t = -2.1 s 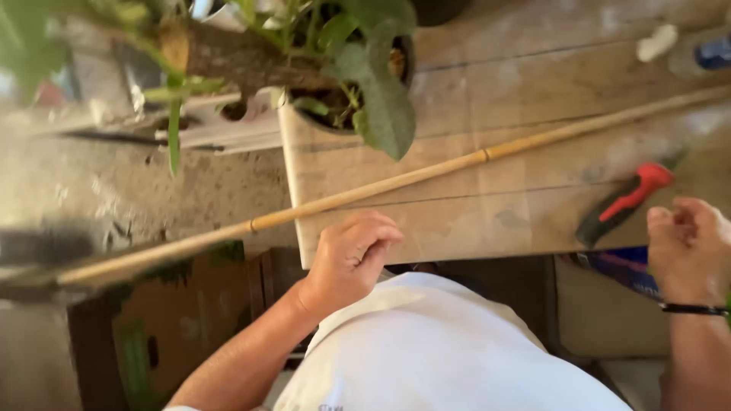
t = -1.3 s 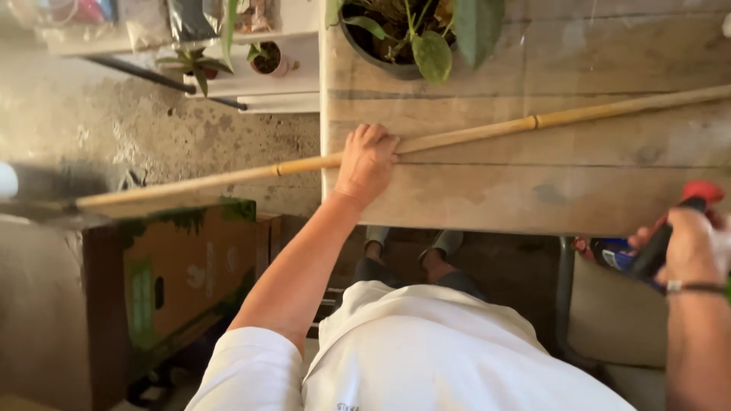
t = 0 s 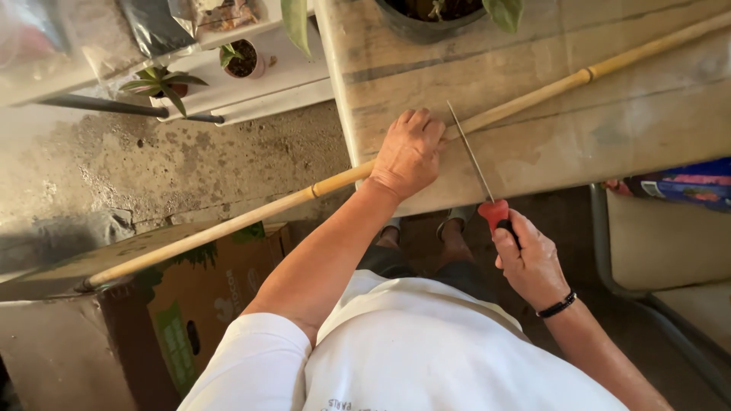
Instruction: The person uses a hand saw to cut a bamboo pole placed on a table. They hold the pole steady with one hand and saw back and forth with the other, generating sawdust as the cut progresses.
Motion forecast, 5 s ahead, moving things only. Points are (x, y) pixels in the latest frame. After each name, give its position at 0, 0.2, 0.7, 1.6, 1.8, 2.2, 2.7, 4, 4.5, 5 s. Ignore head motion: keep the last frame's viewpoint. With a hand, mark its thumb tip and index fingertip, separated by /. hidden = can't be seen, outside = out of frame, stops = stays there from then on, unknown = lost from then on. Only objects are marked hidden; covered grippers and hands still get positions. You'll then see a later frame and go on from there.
hand saw with red and black handle: (493, 205) (489, 207) (488, 201) (475, 180) (484, 205) (482, 190) (482, 194) (477, 174) (491, 209) (483, 187)
right hand: (501, 231)/(499, 217) (494, 232)/(495, 216) (491, 223)/(498, 212) (476, 201)/(485, 192) (482, 224)/(490, 217) (481, 211)/(490, 209) (482, 213)/(491, 214) (477, 195)/(489, 197) (490, 233)/(499, 227) (481, 203)/(490, 203)

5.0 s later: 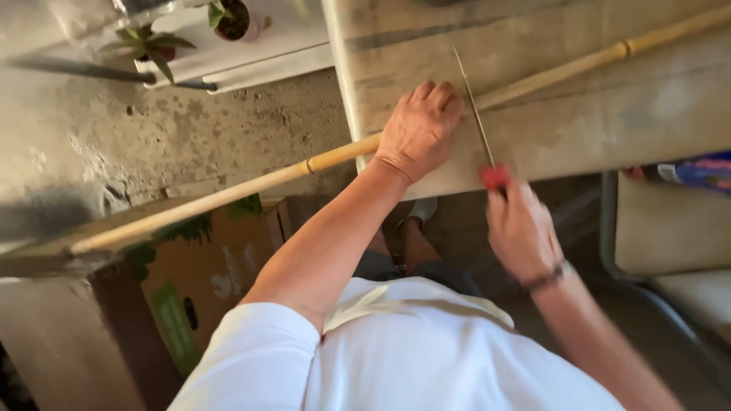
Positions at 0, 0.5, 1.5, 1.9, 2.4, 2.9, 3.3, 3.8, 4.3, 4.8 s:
hand saw with red and black handle: (493, 171) (493, 179) (486, 158) (490, 167) (501, 198) (488, 158) (487, 159) (504, 199) (491, 158) (503, 180)
left hand: (463, 121)/(453, 114) (458, 121)/(449, 114) (454, 112)/(451, 106) (458, 118)/(449, 111) (460, 117)/(450, 109) (457, 115)/(448, 110) (453, 109)/(451, 104) (456, 104)/(448, 105) (452, 112)/(451, 103) (458, 119)/(452, 113)
right hand: (491, 190)/(500, 189) (490, 198)/(500, 197) (486, 183)/(495, 183) (490, 191)/(500, 192) (502, 227)/(509, 219) (488, 183)/(497, 181) (486, 181)/(494, 180) (505, 225)/(511, 222) (490, 178)/(500, 185) (507, 206)/(518, 205)

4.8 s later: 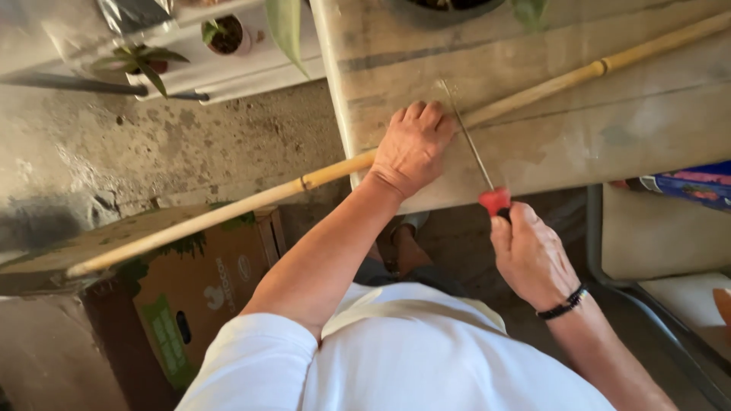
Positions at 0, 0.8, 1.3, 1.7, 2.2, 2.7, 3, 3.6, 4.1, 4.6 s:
hand saw with red and black handle: (493, 195) (494, 201) (485, 185) (478, 171) (482, 179) (489, 205) (489, 200) (476, 171) (481, 185) (486, 207)
right hand: (498, 220)/(508, 219) (496, 224)/(505, 219) (482, 201)/(488, 202) (477, 187)/(486, 189) (481, 197)/(487, 200) (491, 228)/(498, 228) (491, 225)/(497, 226) (476, 193)/(487, 196) (484, 208)/(490, 213) (487, 231)/(494, 235)

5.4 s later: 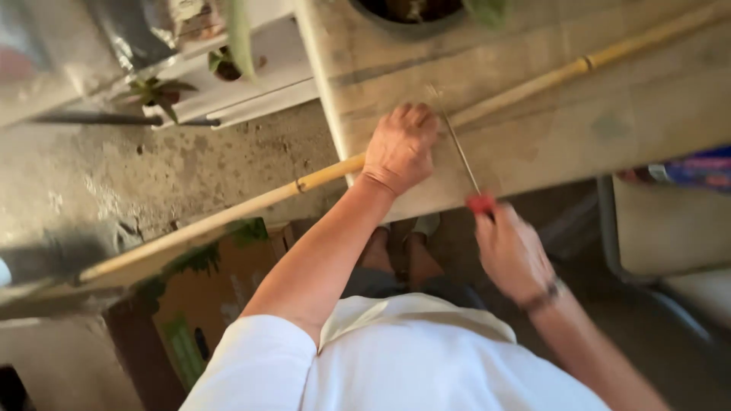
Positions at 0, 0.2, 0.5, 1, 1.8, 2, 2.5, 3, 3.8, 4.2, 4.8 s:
hand saw with red and black handle: (480, 198) (473, 187) (468, 178) (466, 170) (448, 176) (462, 168) (463, 161) (464, 163) (468, 172) (470, 172) (479, 191)
left hand: (432, 136)/(432, 134) (432, 140)/(428, 134) (432, 136)/(426, 132) (433, 136)/(427, 134) (417, 150)/(415, 143) (425, 142)/(431, 132) (435, 133)/(424, 127) (436, 129)/(425, 126) (434, 132)/(429, 126) (430, 143)/(432, 134) (438, 138)/(433, 131)
right hand: (479, 213)/(485, 216) (473, 203)/(481, 207) (471, 201)/(482, 205) (467, 190)/(480, 197) (450, 198)/(463, 205) (466, 192)/(481, 200) (460, 188)/(483, 191) (462, 189)/(482, 194) (461, 190)/(478, 195) (471, 197)/(491, 200) (479, 215)/(492, 214)

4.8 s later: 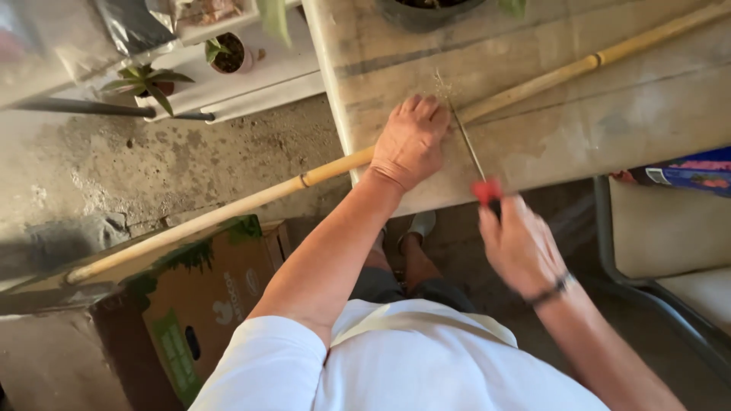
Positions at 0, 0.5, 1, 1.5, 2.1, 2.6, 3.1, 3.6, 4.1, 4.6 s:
long bamboo pole: (473, 112) (474, 114) (474, 114) (474, 114) (473, 115) (475, 110) (473, 115) (476, 108) (428, 137) (291, 209)
hand saw with red and black handle: (485, 185) (479, 171) (479, 178) (473, 167) (481, 185) (478, 175) (479, 170) (476, 166) (423, 200) (302, 267)
left hand: (446, 130)/(441, 122) (450, 132)/(442, 124) (449, 132)/(442, 125) (445, 129)/(441, 125) (452, 129)/(441, 124) (449, 128)/(441, 124) (445, 130)/(441, 124) (442, 130)/(438, 122) (391, 160)/(382, 154) (261, 227)/(251, 232)
right hand: (485, 209)/(497, 208) (477, 195)/(497, 203) (474, 197)/(487, 200) (469, 193)/(487, 200) (479, 212)/(495, 219) (476, 200)/(493, 208) (480, 199)/(498, 204) (475, 195)/(491, 199) (421, 232)/(438, 231) (303, 300)/(321, 290)

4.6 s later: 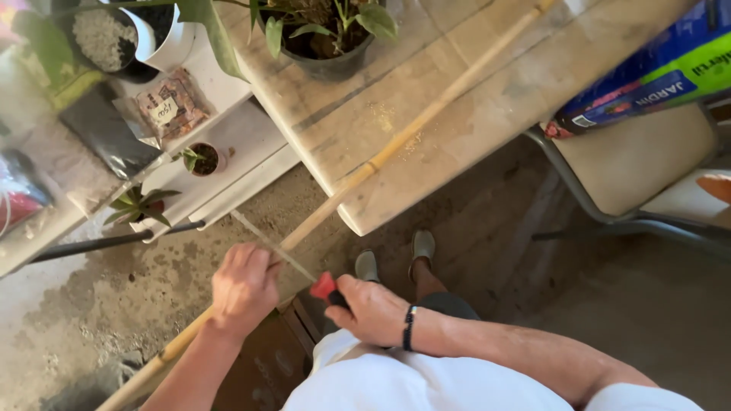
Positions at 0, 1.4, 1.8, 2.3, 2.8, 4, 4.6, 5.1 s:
long bamboo pole: (295, 237) (431, 205) (420, 180) (422, 182) (419, 180) (415, 179) (408, 177) (416, 177)
hand saw with red and black handle: (320, 283) (464, 266) (439, 247) (440, 246) (429, 256) (417, 260) (425, 264) (417, 237)
left hand: (275, 261)/(268, 267) (409, 221)/(400, 218) (393, 194)/(389, 190) (412, 201)/(397, 188) (396, 195)/(389, 188) (391, 192)/(388, 188) stops
right hand: (330, 311)/(343, 298) (463, 290)/(466, 276) (443, 270)/(447, 262) (445, 269)/(452, 276) (422, 277)/(434, 272) (410, 273)/(425, 285) (421, 283)/(432, 294) (408, 247)/(421, 257)

